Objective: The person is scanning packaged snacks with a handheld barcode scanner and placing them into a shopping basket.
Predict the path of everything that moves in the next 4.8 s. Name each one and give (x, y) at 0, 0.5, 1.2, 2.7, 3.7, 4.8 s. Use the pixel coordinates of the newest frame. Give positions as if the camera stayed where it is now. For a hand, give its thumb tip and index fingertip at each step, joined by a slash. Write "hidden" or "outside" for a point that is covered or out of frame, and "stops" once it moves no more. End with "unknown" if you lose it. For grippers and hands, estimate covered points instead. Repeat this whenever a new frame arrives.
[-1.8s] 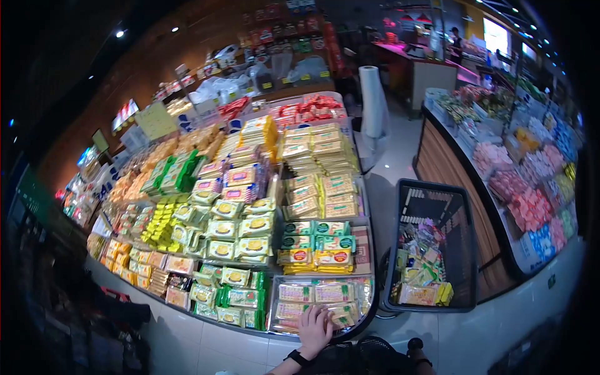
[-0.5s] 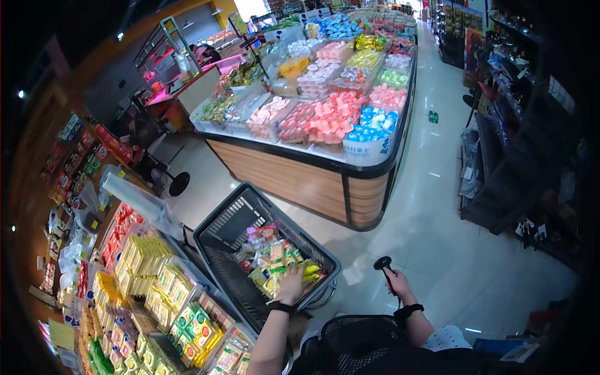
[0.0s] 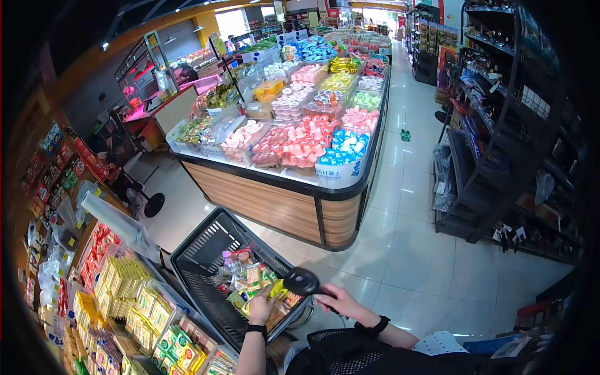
black handheld barcode scanner: (306, 284) (279, 280) (277, 282) (274, 295) stops
yellow snack packets: (277, 289) (266, 291) hidden (279, 293) stops
left hand: (279, 294)/(272, 284) (269, 291)/(263, 286) (266, 295)/(263, 282) (270, 301)/(265, 293) stops
right hand: (320, 293)/(314, 289) (289, 287)/(287, 287) (284, 292)/(286, 291) (277, 303)/(280, 303) stops

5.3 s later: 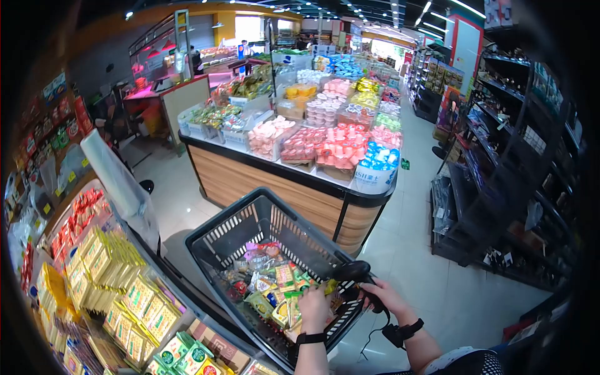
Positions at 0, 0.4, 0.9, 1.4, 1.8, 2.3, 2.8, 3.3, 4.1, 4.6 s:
black handheld barcode scanner: (356, 276) (360, 269) (360, 279) (362, 279) (372, 287) (371, 282) (374, 296) (379, 299) (368, 274) (362, 265)
yellow snack packets: (327, 288) (330, 286) (320, 279) (325, 284) (320, 285) outside hidden hidden hidden hidden
left hand: (332, 292)/(325, 283) (334, 285)/(325, 281) (308, 280)/(308, 291) (309, 283)/(310, 291) (309, 297)/(298, 285) unknown
right hand: (364, 283)/(361, 288) (371, 276)/(365, 282) (373, 284)/(366, 289) (373, 284)/(366, 290) (380, 289)/(374, 296) (381, 285)/(374, 297) (384, 298)/(380, 309) (379, 308)/(375, 310) (372, 285)/(370, 289) (373, 273)/(365, 276)

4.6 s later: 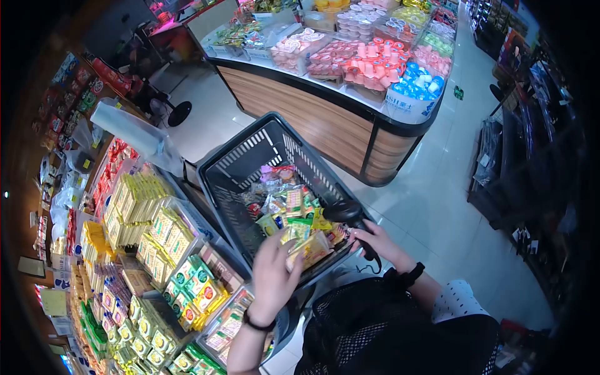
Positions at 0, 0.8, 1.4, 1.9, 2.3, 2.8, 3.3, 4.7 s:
black handheld barcode scanner: (347, 216) (352, 213) (344, 238) (300, 300) (255, 340) (223, 352) (239, 363) (340, 239)
yellow snack packet: (322, 219) (301, 213) (296, 246) (260, 298) outside outside outside hidden
left hand: (295, 254)/(290, 241) (303, 217)/(300, 216) (292, 253)/(295, 245) (238, 303)/(259, 287) outside/(209, 373) outside outside (324, 262)/(314, 250)
right hand: (354, 229)/(349, 227) (361, 228)/(355, 227) (358, 256)/(351, 247) (322, 316)/(312, 305) (270, 352)/(268, 349) (234, 364)/(235, 356) (241, 371)/(242, 363) (346, 244)/(339, 248)

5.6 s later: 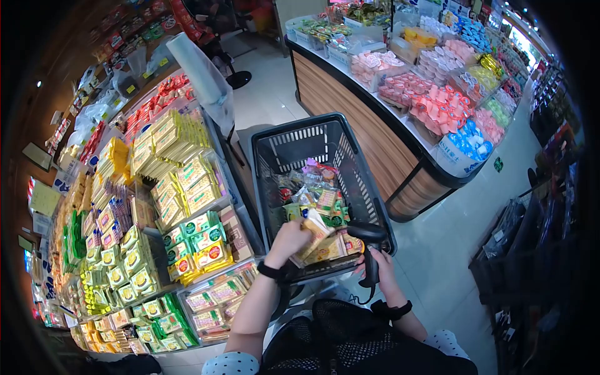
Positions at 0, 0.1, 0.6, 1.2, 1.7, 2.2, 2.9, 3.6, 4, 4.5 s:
black handheld barcode scanner: (368, 240) (369, 240) (353, 265) (218, 339) (199, 345) (186, 345) (224, 320) (370, 233) (380, 226) (381, 230)
pale yellow cracker pack: (312, 234) (290, 236) (222, 286) (169, 319) (150, 335) (106, 355) hidden hidden hidden hidden
pale yellow cracker pack: (327, 250) (327, 250) (327, 250) (327, 250) (327, 250) (327, 250) (327, 250) (332, 245) (331, 253) (289, 235)
left hand: (308, 233)/(308, 225) (284, 228)/(293, 215) (200, 258)/(233, 258) (148, 301)/(166, 289) (148, 340)/(149, 320) (116, 352)/(105, 342) (120, 347)/(115, 347) (331, 247)/(324, 234) (336, 254)/(329, 236) (271, 227)/(273, 203)
right hand: (372, 247)/(362, 250) (374, 247)/(362, 251) (344, 279)/(342, 277) (228, 352)/(223, 337) (206, 354)/(200, 345) (196, 353)/(186, 343) (237, 334)/(233, 318) (366, 247)/(372, 240) (375, 240)/(375, 237) (376, 243)/(375, 243)

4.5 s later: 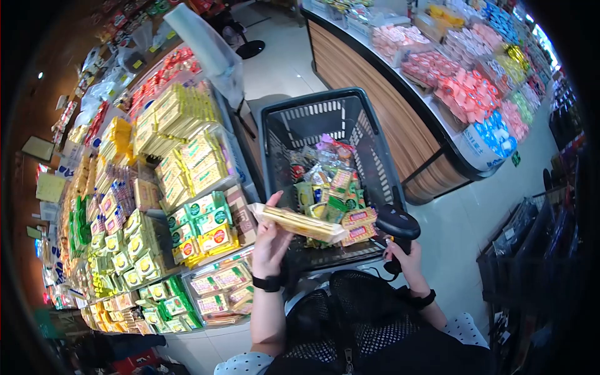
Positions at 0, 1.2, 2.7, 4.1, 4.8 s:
black handheld barcode scanner: (397, 227) (248, 334) (267, 297) (409, 229) (309, 307)
pale yellow cracker pack: (298, 223) (228, 306) (144, 324) stops
green-edged cracker pack: (335, 211) hidden hidden (332, 220) (281, 281)
left hand: (276, 222)/(281, 193) (178, 308)/(197, 320) (122, 328)/(116, 332) (333, 201)/(324, 194) (255, 301)/(270, 281)
right hand: (391, 241)/(389, 240) (251, 348)/(251, 345) (261, 303)/(264, 301) (404, 242)/(401, 241) (311, 322)/(309, 301)

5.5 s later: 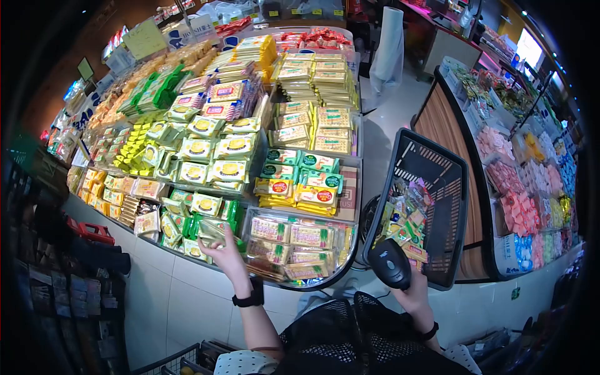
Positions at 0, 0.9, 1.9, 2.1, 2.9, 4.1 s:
black handheld barcode scanner: (390, 264) (457, 253) (460, 250) (460, 252) (416, 255) (457, 260)
green-edged cracker pack: (402, 227) (402, 227) (431, 211) (446, 215) (290, 233) (265, 204)
left hand: (228, 225)/(202, 233) (373, 196)/(360, 177) (437, 218)/(431, 185) (446, 227)/(442, 190) (293, 259)/(286, 230) (360, 231)/(361, 218)
right hand: (390, 282)/(397, 263) (450, 259)/(451, 256) (455, 259)/(454, 256) (454, 261)/(453, 259) (409, 272)/(408, 265) (450, 266)/(449, 267)

